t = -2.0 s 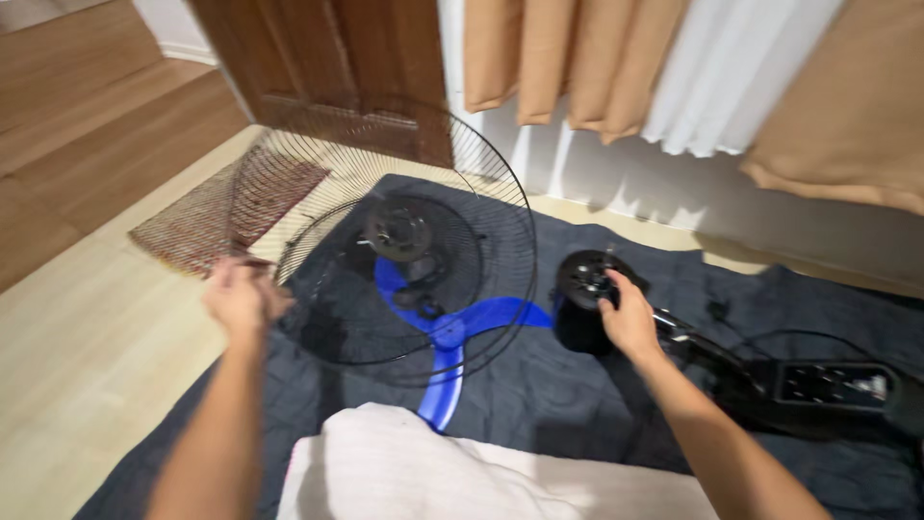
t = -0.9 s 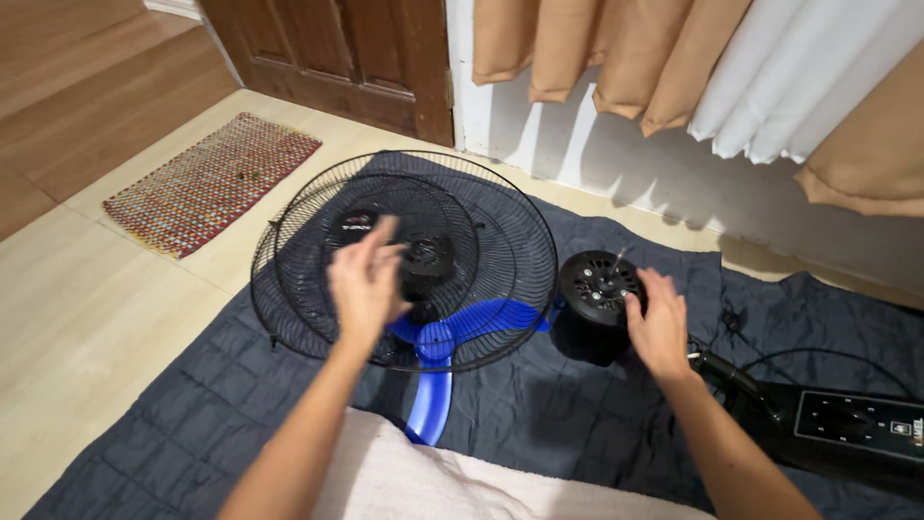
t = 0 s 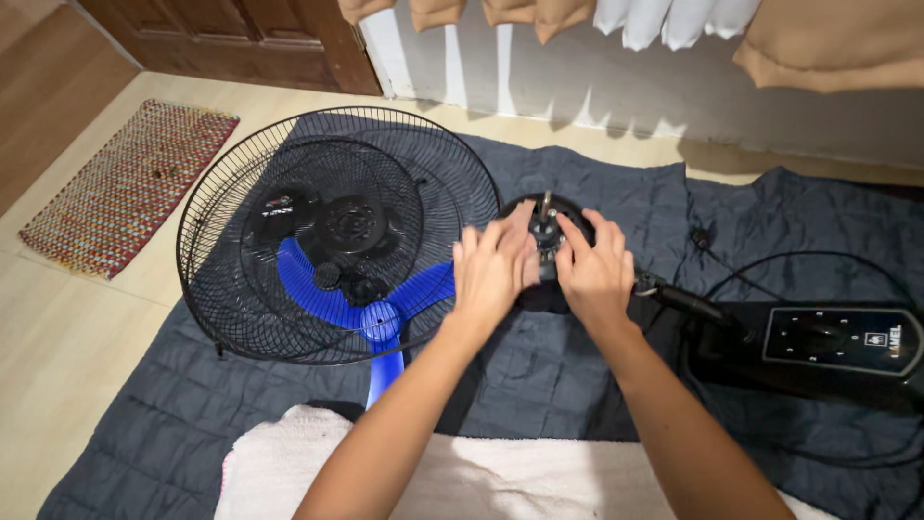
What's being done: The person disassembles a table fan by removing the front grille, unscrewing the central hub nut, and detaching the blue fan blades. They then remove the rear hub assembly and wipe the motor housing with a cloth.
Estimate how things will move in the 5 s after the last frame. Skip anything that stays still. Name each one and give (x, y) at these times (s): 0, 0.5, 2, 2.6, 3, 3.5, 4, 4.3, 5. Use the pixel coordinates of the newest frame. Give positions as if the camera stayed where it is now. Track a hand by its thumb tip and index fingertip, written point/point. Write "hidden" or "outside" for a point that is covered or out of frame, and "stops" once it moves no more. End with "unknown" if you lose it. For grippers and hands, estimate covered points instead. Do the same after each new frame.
small pinkish-brown cloth: (523, 251) (516, 244) (531, 245) (533, 248) (536, 241) (538, 243) (524, 244) (535, 259) (557, 255)
left hand: (523, 252)/(524, 230) (512, 234)/(520, 221) (537, 232)/(536, 192) (535, 224)/(529, 194) (546, 206)/(539, 183) (544, 208)/(538, 188) (508, 204)/(513, 193) (525, 218)/(533, 224) (513, 248)/(507, 223)
right hand: (562, 249)/(560, 220) (560, 252)/(557, 223) (561, 250)/(558, 225) (562, 250)/(557, 220) (561, 248)/(556, 217) (564, 252)/(559, 220) (579, 233)/(580, 213) (559, 248)/(567, 243) (556, 224)/(555, 207)

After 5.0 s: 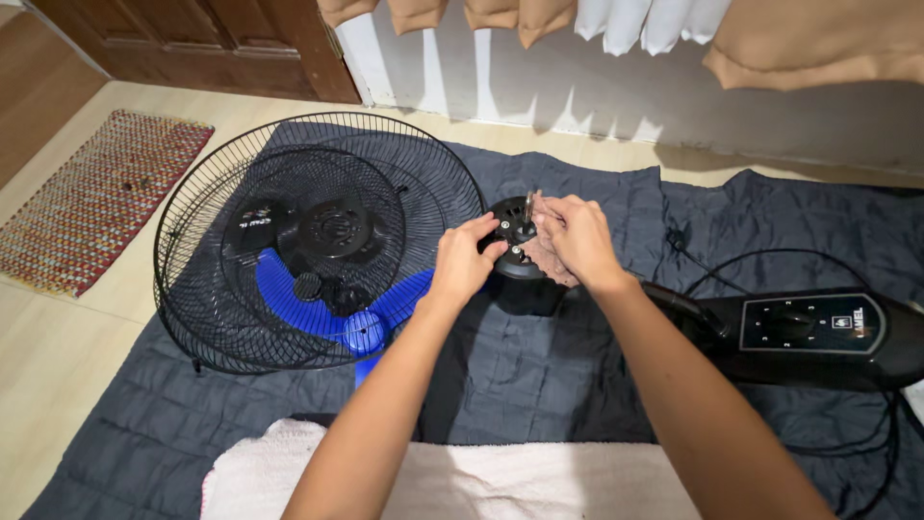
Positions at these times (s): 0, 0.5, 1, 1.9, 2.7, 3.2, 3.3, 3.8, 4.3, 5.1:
small pinkish-brown cloth: (546, 251) (549, 248) (546, 248) (546, 257) (546, 267) (548, 268) (546, 260) (568, 288) (468, 255) (504, 269)
left hand: (502, 246)/(495, 221) (503, 245)/(497, 221) (503, 246)/(499, 225) (504, 245)/(499, 222) (499, 247)/(496, 222) (498, 247)/(495, 221) (498, 249)/(495, 222) (504, 254)/(502, 238) (457, 222)/(448, 209) (499, 253)/(509, 243)
right hand: (544, 220)/(542, 204) (547, 216)/(546, 205) (546, 215)/(549, 194) (551, 232)/(541, 220) (546, 231)/(542, 219) (543, 236)/(540, 226) (539, 219)/(535, 210) (555, 262)/(547, 252) (548, 249)/(558, 214) (534, 260)/(547, 224)

